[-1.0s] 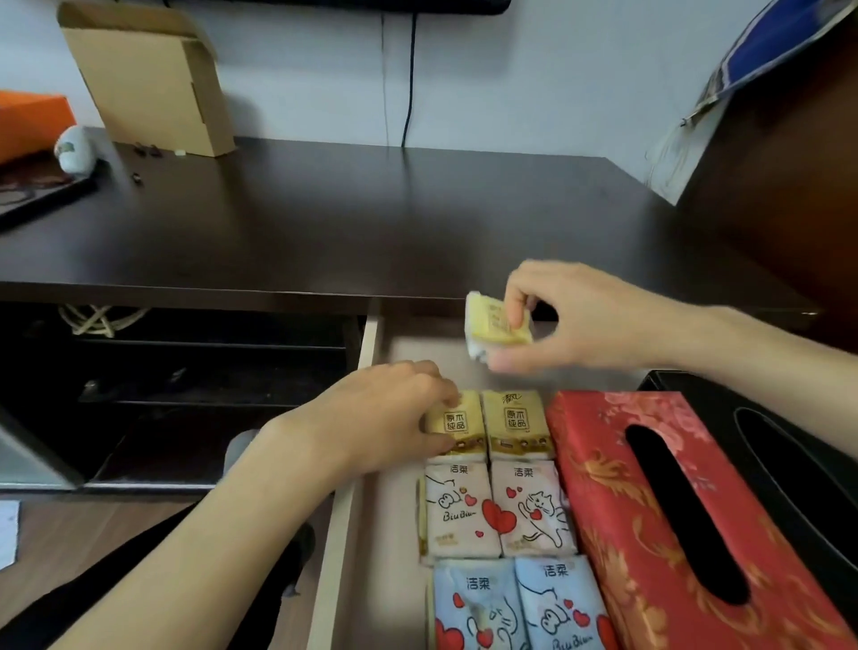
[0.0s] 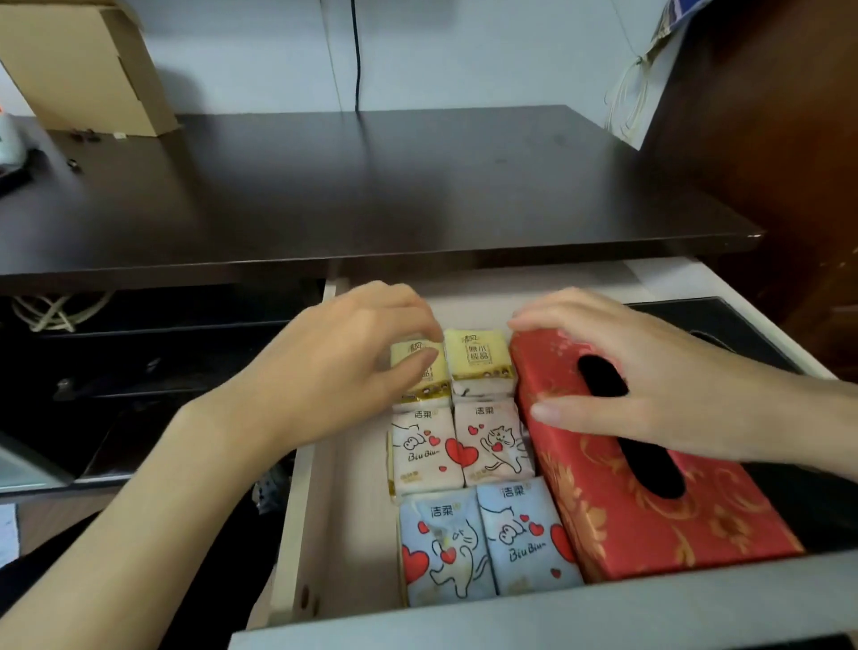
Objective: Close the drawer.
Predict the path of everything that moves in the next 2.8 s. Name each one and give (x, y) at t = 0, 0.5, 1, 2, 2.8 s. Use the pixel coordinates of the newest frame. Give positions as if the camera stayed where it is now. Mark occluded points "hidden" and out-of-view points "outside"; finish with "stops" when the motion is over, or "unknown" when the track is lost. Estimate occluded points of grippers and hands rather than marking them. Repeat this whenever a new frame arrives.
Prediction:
dark drawer with silver handle: (563, 462) (562, 425) (561, 394) (549, 341) (508, 341)

